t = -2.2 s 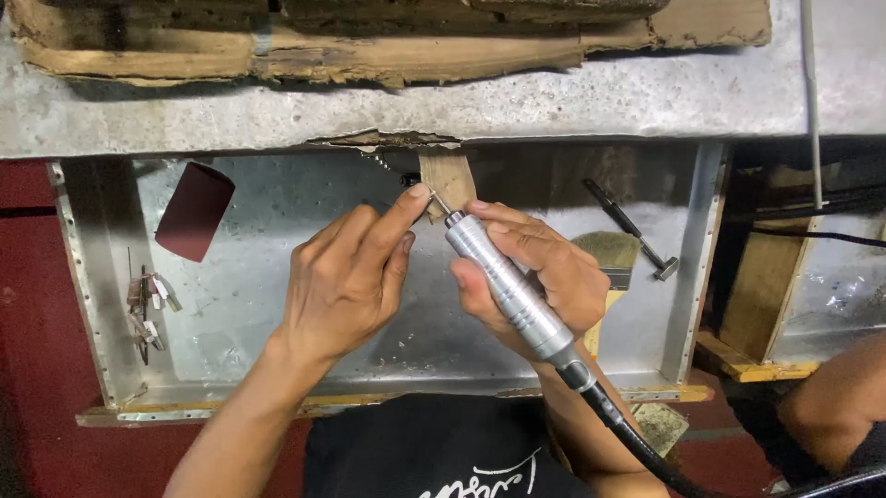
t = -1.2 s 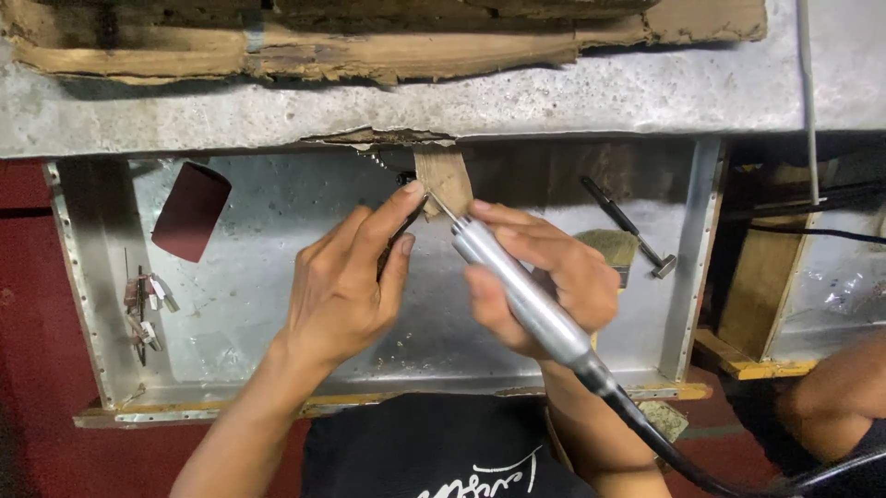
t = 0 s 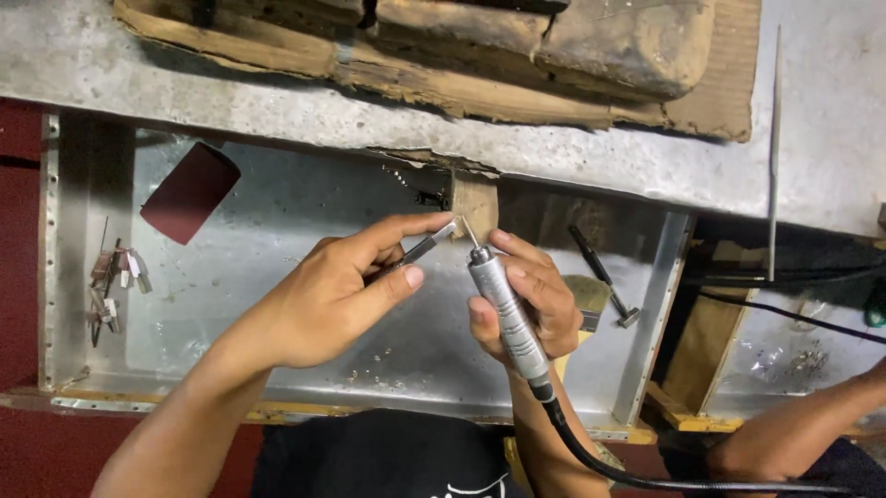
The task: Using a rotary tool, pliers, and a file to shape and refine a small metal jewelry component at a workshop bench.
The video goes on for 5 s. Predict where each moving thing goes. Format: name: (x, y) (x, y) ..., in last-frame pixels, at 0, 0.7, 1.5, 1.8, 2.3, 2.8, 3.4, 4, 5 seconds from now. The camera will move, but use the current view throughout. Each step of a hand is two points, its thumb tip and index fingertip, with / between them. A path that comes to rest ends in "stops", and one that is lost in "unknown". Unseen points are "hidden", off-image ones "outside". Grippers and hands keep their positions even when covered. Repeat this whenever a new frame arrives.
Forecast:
silver rotary tool handpiece: (508, 315) (503, 308) (585, 353) (584, 348) (579, 344) (539, 334) (523, 312) stops
dark flat-nose pliers: (413, 253) (411, 250) (439, 349) (451, 337) (444, 348) (420, 245) (431, 235) hidden hidden
small metal jewelry component: (460, 217) (457, 218) (508, 321) (510, 311) (505, 313) (458, 207) stops
left hand: (421, 273)/(450, 216) (415, 269)/(449, 217) (433, 369)/(497, 315) (429, 344)/(493, 295) (437, 382)/(477, 306) (427, 256)/(441, 202) (419, 243)/(444, 203) (416, 244)/(444, 204) (410, 245)/(445, 203)
right hand: (476, 304)/(515, 276) (464, 297)/(504, 268) (523, 323)/(572, 318) (524, 314)/(569, 302) (518, 317)/(567, 305) (512, 312)/(534, 279) (480, 288)/(514, 260) stops

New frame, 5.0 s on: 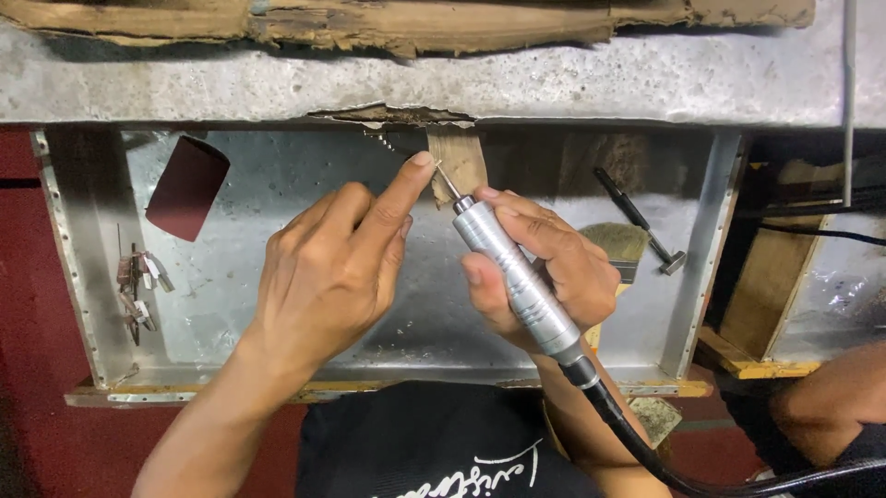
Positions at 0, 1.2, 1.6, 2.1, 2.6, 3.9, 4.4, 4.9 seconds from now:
silver rotary tool handpiece: (516, 279) (527, 280) (523, 279) (518, 280) (517, 281) (509, 276) (541, 303) (648, 378)
dark flat-nose pliers: hidden (393, 213) (395, 213) (410, 204) hidden hidden (402, 216) (463, 385)
small metal jewelry component: (439, 163) (437, 164) (435, 163) (440, 164) (441, 164) (441, 163) (440, 166) (528, 342)
left hand: (394, 215)/(420, 163) (406, 231)/(420, 160) (406, 231)/(420, 161) (403, 216)/(418, 164) (398, 214)/(421, 164) (399, 216)/(420, 163) (406, 226)/(420, 165) (472, 409)/(511, 330)
right hand: (467, 257)/(500, 217) (493, 260)/(516, 223) (481, 259)/(510, 225) (473, 255)/(504, 224) (473, 257)/(504, 225) (456, 254)/(498, 218) (505, 277)/(533, 242) (538, 353)/(636, 308)

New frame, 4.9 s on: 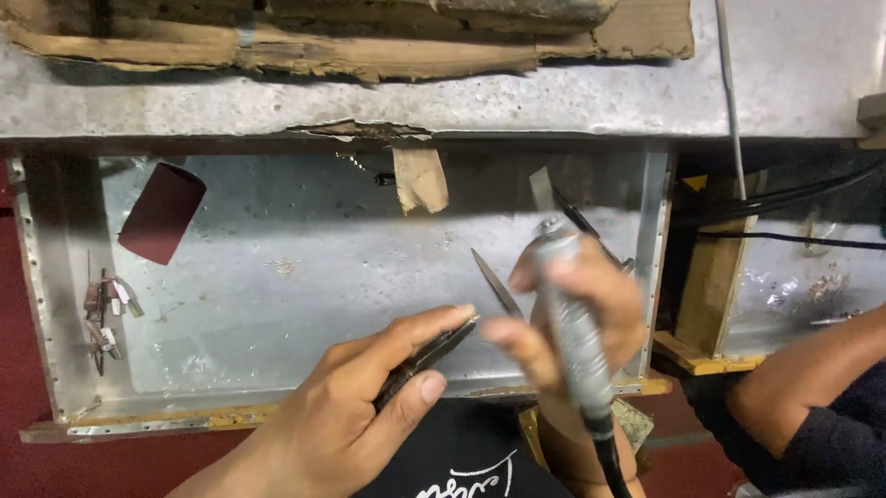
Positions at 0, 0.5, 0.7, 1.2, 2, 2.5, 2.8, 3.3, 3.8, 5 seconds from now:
silver rotary tool handpiece: (574, 329) (563, 357) (559, 353) (549, 347) (550, 361) (533, 393) (532, 385) (537, 380) (532, 376) (527, 380)
dark flat-nose pliers: (424, 360) (424, 371) (424, 369) (419, 366) (398, 362) (392, 368) stops
small metal jewelry component: (479, 317) (478, 323) (475, 319) (469, 316) (472, 328) (449, 360) (447, 361) (454, 360) (451, 359) (446, 361)
left hand: (432, 378)/(465, 310) (439, 397)/(466, 311) (436, 396)/(466, 313) (429, 395)/(456, 311) (408, 380)/(436, 305) (440, 367)/(406, 326) (436, 367)/(405, 322) (438, 366)/(409, 321) (437, 367)/(397, 311) (438, 362)/(400, 318)
right hand: (487, 325)/(556, 267) (491, 336)/(544, 328) (485, 332)/(539, 324) (482, 329)/(530, 314) (488, 331)/(532, 329) (457, 358)/(497, 360) (461, 368)/(502, 359) (466, 364)/(512, 352) (464, 367)/(511, 355) (456, 362)/(502, 352)

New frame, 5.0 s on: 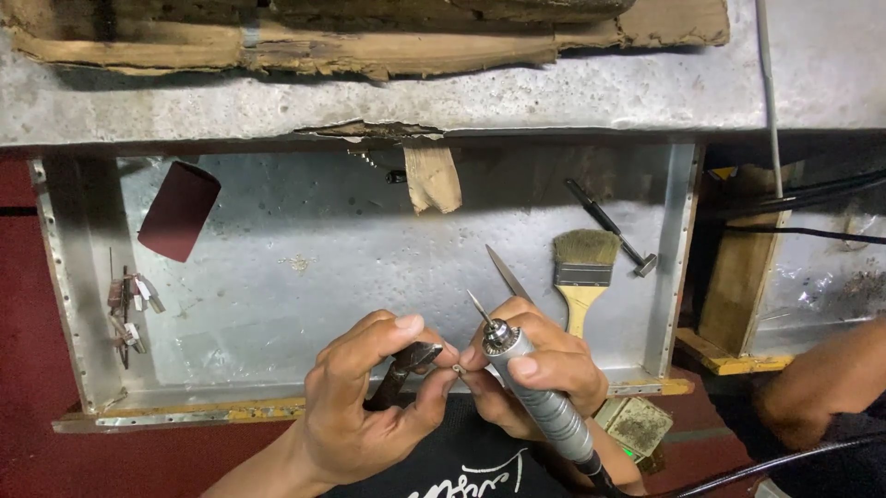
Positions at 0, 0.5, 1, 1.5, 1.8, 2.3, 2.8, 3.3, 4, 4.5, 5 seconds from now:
silver rotary tool handpiece: (541, 393) (542, 391) (542, 390) (541, 390) (541, 391) (538, 390) (531, 395) (519, 399) (566, 362) (561, 354) (548, 328)
dark flat-nose pliers: (401, 372) (403, 372) (402, 374) (404, 374) (404, 374) (402, 373) (398, 343) (404, 324) (428, 367) (425, 362) (395, 324)
small metal jewelry component: (458, 369) (460, 368) (459, 369) (460, 369) (460, 369) (458, 369) (455, 360) (469, 351) (487, 339) (484, 331) (442, 277)
left hand: (450, 369)/(412, 326) (448, 368)/(417, 327) (448, 368)/(417, 329) (450, 369)/(419, 328) (450, 371)/(419, 329) (448, 369)/(417, 329) (448, 367)/(419, 284) (441, 355)/(428, 278) (397, 406)/(466, 323) (396, 396)/(459, 319) (394, 335)/(430, 270)
right hand: (468, 369)/(515, 366) (474, 368)/(521, 364) (472, 366)/(521, 364) (470, 366)/(517, 364) (471, 367)/(518, 365) (468, 364)/(516, 364) (461, 369)/(502, 368) (451, 360)/(482, 372) (493, 343)/(548, 335) (490, 336)/(539, 330) (473, 339)/(519, 277)

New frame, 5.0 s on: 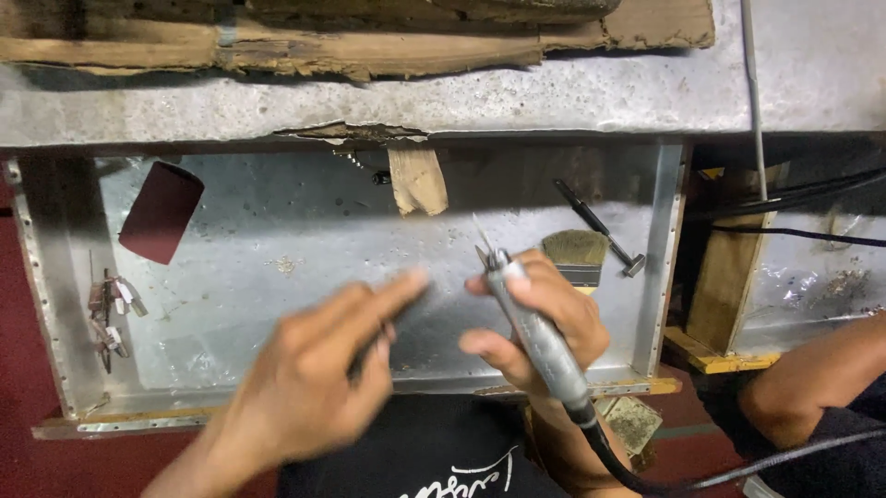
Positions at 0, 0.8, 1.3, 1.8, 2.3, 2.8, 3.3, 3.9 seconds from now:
silver rotary tool handpiece: (537, 332) (470, 280) (467, 277) (467, 277) (468, 276) (466, 275) stops
dark flat-nose pliers: (383, 329) (343, 236) hidden hidden hidden hidden hidden hidden
small metal jewelry component: (431, 281) (397, 178) stops
left hand: (383, 339)/(418, 274) (367, 228)/(374, 177) (358, 222)/(375, 179) (360, 222)/(376, 178) (357, 221)/(377, 178) (354, 217)/(379, 177) stops
right hand: (462, 344)/(508, 281) (434, 261)/(461, 239) (428, 261)/(459, 236) (428, 262)/(458, 235) (430, 266)/(459, 235) (425, 266)/(458, 236) (417, 267)/(453, 231) (414, 265)/(453, 228)

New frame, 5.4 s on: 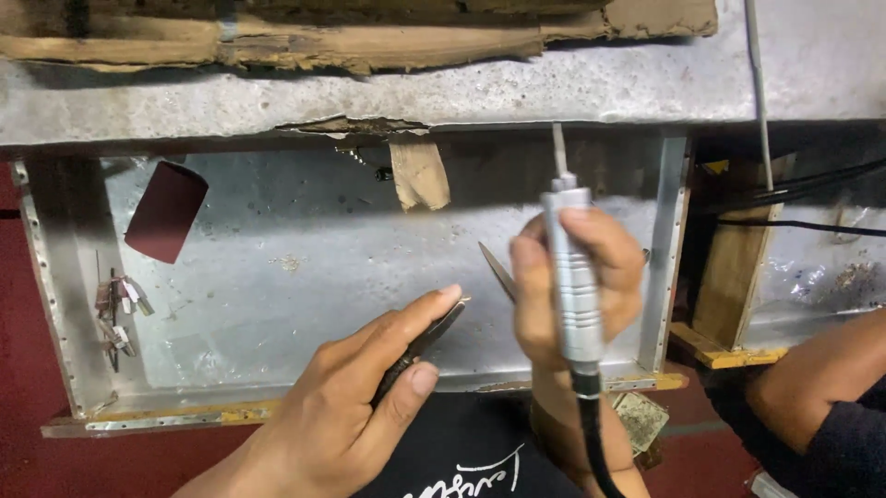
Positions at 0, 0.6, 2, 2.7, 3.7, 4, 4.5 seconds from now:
silver rotary tool handpiece: (574, 274) (560, 255) (541, 202) stops
dark flat-nose pliers: (418, 347) (253, 315) (260, 287) (311, 247) (395, 328) (396, 347) (391, 357)
pointed steel hand file: (500, 274) (500, 274) (500, 274) (504, 279) (530, 364) (556, 369) (553, 384)
small metal jewelry component: (465, 299) (278, 275) hidden hidden hidden hidden hidden
small metal jewelry component: hidden hidden hidden (332, 226) (447, 358) (456, 363) (453, 367)
left hand: (429, 372)/(450, 295) (252, 343)/(263, 275) (270, 293)/(259, 275) (304, 267)/(297, 242) (434, 354)/(429, 309) (443, 371)/(428, 317) (441, 377)/(420, 319)
right hand: (521, 242)/(565, 220) (561, 235)/(555, 216) (551, 235)/(537, 214) (507, 309)/(510, 296) (449, 368)/(452, 345) (464, 368)/(464, 351) (461, 374)/(461, 358)

